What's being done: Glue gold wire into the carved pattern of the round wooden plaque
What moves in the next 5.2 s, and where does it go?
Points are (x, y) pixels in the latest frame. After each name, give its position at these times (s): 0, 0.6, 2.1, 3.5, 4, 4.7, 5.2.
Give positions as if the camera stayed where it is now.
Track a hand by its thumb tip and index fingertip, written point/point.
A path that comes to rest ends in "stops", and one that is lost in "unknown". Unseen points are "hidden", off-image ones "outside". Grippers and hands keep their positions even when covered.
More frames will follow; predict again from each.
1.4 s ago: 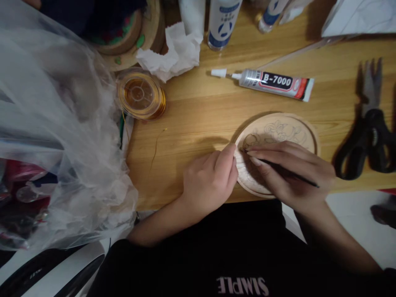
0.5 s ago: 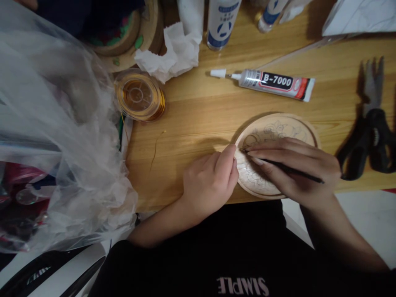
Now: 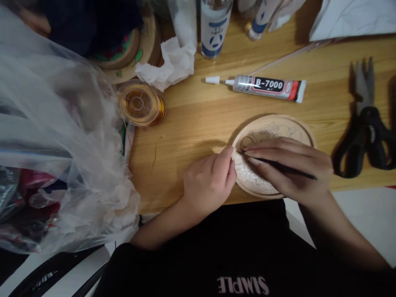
round wooden plaque: (273, 155) (275, 158) (275, 167) (270, 176) (270, 176) (270, 177) (267, 177)
black tweezers: (280, 166) (306, 165) (321, 165) (338, 157) (339, 157) (337, 158) (351, 163)
left hand: (229, 161)/(231, 149) (229, 164)/(240, 153) (227, 159)/(243, 131) (251, 152)/(254, 145) (250, 151)/(253, 145) (247, 152)/(253, 146) (237, 147)/(255, 129)
right hand: (253, 164)/(246, 156) (271, 162)/(273, 152) (285, 157)/(290, 152) (300, 150)/(313, 140) (301, 150)/(315, 141) (301, 150)/(308, 143) (318, 152)/(324, 147)

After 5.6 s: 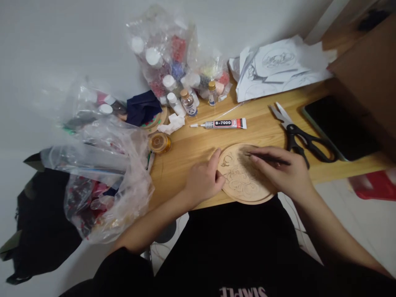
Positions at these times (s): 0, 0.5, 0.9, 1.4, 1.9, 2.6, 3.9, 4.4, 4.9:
round wooden plaque: (247, 173) (244, 169) (242, 167) (242, 166) (243, 166) (241, 167) (241, 170) (242, 170) (244, 169)
black tweezers: (267, 158) (249, 160) (246, 162) (240, 164) (238, 173) (247, 152) (253, 163) (246, 164) (243, 169)
left hand: (217, 170)/(219, 149) (220, 166)/(225, 159) (220, 165)/(224, 159) (220, 164)/(223, 159) (221, 165)/(224, 159) (219, 165)/(223, 159) (218, 167)/(225, 157) stops
right hand: (251, 158)/(248, 152) (238, 162)/(231, 152) (237, 162)/(229, 154) (235, 166)/(227, 158) (233, 168)/(227, 160) (235, 157)/(228, 152) (243, 164)/(236, 156) (236, 163)/(229, 157) (234, 166)/(228, 159)

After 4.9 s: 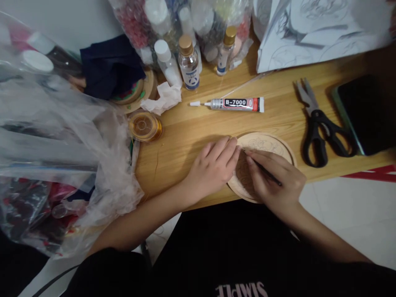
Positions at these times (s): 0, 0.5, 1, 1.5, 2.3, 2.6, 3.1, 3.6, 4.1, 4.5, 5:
round wooden plaque: (261, 167) (259, 168) (260, 167) (267, 160) (258, 144) stops
black tweezers: (264, 169) (282, 160) (280, 158) (275, 125) (267, 163) (266, 163) (265, 162) (268, 162) (269, 162) (270, 164) (281, 159)
left hand: (232, 161)/(239, 149) (228, 162)/(241, 150) (227, 164)/(241, 144) (237, 174)/(237, 148) (235, 172)/(234, 161) (234, 170)/(233, 162) (232, 169)/(234, 163) (230, 168)/(235, 161) (233, 166)/(235, 159) stops
right hand: (249, 162)/(245, 155) (262, 155)/(261, 151) (260, 157)/(257, 151) (256, 139)/(248, 136) (250, 167)/(243, 161) (249, 166)/(241, 160) (248, 163)/(241, 155) (251, 165)/(244, 155) (251, 165)/(245, 156) (251, 165)/(244, 157) (259, 160)/(254, 150)

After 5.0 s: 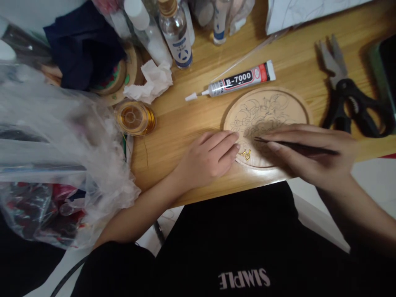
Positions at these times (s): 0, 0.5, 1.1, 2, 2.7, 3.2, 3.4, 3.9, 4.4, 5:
black tweezers: (296, 147) (290, 146) (292, 145) (291, 145) (291, 146) (291, 145) (289, 145) stops
left hand: (236, 155)/(237, 149) (237, 155)/(242, 147) (235, 158)/(240, 147) (235, 159)/(241, 146) (235, 160)/(241, 147) (236, 160)/(239, 147) (236, 161)/(239, 147) (235, 165)/(237, 156) (237, 166)/(240, 158) (238, 171)/(241, 160)

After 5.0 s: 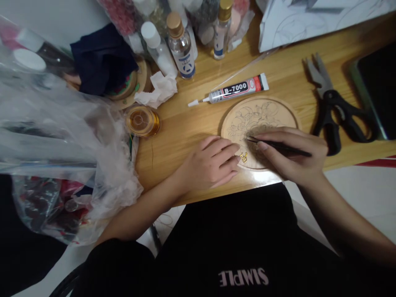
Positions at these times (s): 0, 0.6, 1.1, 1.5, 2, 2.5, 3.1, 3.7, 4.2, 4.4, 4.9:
round wooden plaque: (259, 134) (260, 130) (258, 132) (239, 153) (230, 158) (228, 151) (231, 147) stops
black tweezers: (278, 146) (269, 160) (306, 114) (288, 130) (246, 96) (266, 78) (263, 87) (261, 88) (259, 94) (253, 88) (258, 98)
left hand: (236, 171)/(238, 161) (223, 144)/(224, 129) (228, 147)/(221, 122) (206, 139)/(214, 111) (206, 132)/(214, 129) (210, 126)/(214, 127) (216, 115)/(218, 118) (213, 112)/(217, 117) (209, 113)/(216, 111) (209, 113)/(217, 112) (206, 113)/(214, 107)
right hand: (258, 147)/(254, 138) (253, 156)/(249, 150) (284, 110)/(284, 106) (265, 131)/(265, 127) (226, 112)/(223, 103) (263, 68)/(258, 98) (250, 83)/(248, 100) (243, 97)/(241, 92) (247, 95)/(243, 86) (246, 93)/(243, 91) (247, 105)/(244, 103)

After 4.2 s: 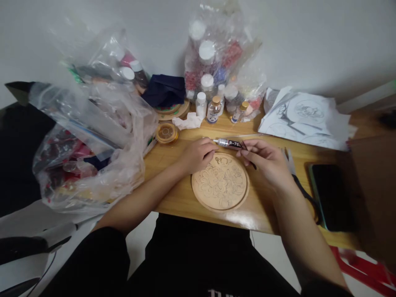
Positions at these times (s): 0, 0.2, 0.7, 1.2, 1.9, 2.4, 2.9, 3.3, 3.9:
black tweezers: (247, 154) (246, 149) (249, 156) (247, 158) (248, 155) (242, 155) (253, 167) stops
black-handled scissors: (295, 179) (295, 179) (295, 179) (295, 179) (295, 179) (295, 179) (295, 179) (288, 179) (302, 191)
thin gold wire: hidden hidden hidden hidden (151, 178) hidden outside outside outside
left hand: (213, 150)/(218, 151) (213, 150)/(218, 152) (212, 149)/(218, 148) (99, 121)/(126, 133) (149, 187)/(149, 191) outside outside outside outside
right hand: (239, 151)/(239, 145) (240, 150)/(239, 148) (239, 157)/(238, 155) (241, 161)/(240, 161) (240, 159)/(240, 160) (238, 161)/(243, 161) (270, 170)/(274, 174) (283, 207)/(297, 212) (275, 229)/(278, 225)

